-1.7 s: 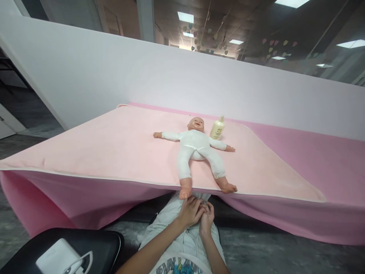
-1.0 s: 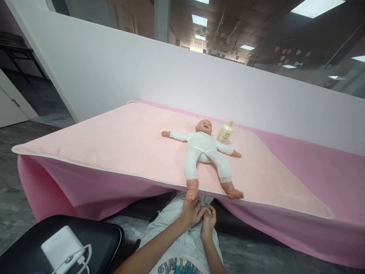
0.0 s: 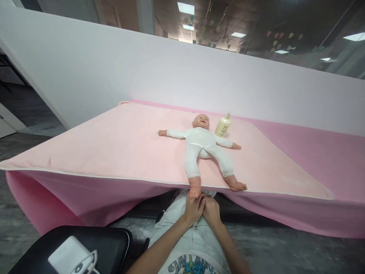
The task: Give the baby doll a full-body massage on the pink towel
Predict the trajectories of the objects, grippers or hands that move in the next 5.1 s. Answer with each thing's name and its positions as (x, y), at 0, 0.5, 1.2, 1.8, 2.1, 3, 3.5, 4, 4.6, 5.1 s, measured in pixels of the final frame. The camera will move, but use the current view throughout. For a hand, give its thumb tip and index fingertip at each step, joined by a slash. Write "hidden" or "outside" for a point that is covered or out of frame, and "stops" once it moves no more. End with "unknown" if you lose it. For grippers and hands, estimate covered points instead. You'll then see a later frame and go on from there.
right hand: (205, 201)/(201, 200) (205, 200)/(201, 200) (205, 200)/(202, 201) (205, 200)/(203, 204) (205, 200)/(202, 203) (204, 199)/(204, 201) (206, 200)/(205, 202) (204, 206)/(204, 207) (206, 204)/(201, 204) (206, 204)/(203, 204)

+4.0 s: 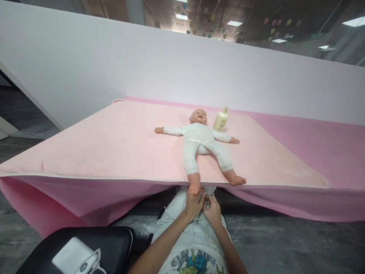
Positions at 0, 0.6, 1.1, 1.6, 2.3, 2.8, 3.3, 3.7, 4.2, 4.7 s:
right hand: (205, 201)/(204, 202) (206, 199)/(202, 199) (207, 199)/(203, 199) (205, 197)/(203, 197) (205, 197)/(201, 197) (206, 198)/(204, 199) (207, 200)/(203, 202) (207, 200)/(203, 199) (205, 200)/(198, 193) (204, 200)/(197, 193)

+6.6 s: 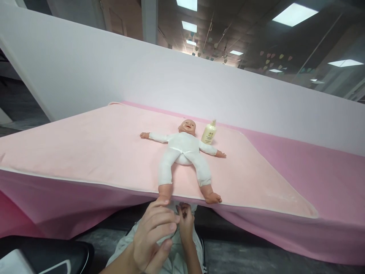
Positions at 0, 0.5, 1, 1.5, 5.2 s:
left hand: (166, 239)/(176, 228) (151, 234)/(159, 224) unknown
right hand: (179, 208)/(180, 209) (182, 219)/(177, 217) (183, 222)/(177, 216) (181, 218)/(176, 219) (182, 219)/(176, 220)

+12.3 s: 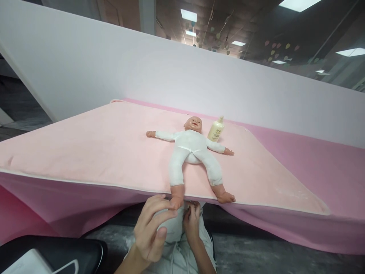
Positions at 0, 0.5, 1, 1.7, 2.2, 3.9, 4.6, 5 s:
left hand: (161, 226)/(173, 215) (162, 228)/(175, 213) (161, 229)/(174, 214) (165, 230)/(178, 214) (170, 230)/(183, 214) (168, 258)/(187, 221) (198, 111)/(207, 113) (212, 115)/(218, 117)
right hand: (191, 211)/(186, 203) (191, 213)/(186, 206) (191, 212)/(185, 210) (193, 213)/(187, 212) (191, 212)/(186, 209) (192, 211)/(186, 206) (279, 222)/(290, 228) (243, 147)/(244, 142)

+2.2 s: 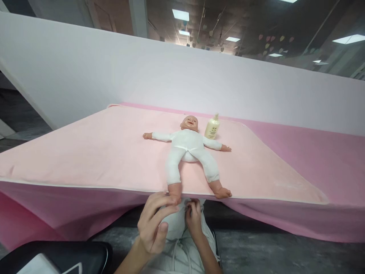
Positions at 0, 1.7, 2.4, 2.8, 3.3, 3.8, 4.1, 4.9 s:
left hand: (164, 226)/(177, 210) (162, 252)/(182, 217) (190, 110)/(199, 111) (206, 113)/(213, 115) (203, 120)/(207, 121) (196, 119)/(201, 119) (193, 124)/(196, 122) (173, 137)/(176, 137)
right hand: (191, 209)/(186, 207) (192, 209)/(186, 204) (275, 214)/(287, 218) (238, 142)/(238, 137) (212, 116)/(210, 112) (191, 120)/(188, 119) (189, 122)/(186, 122) (205, 146)/(203, 145)

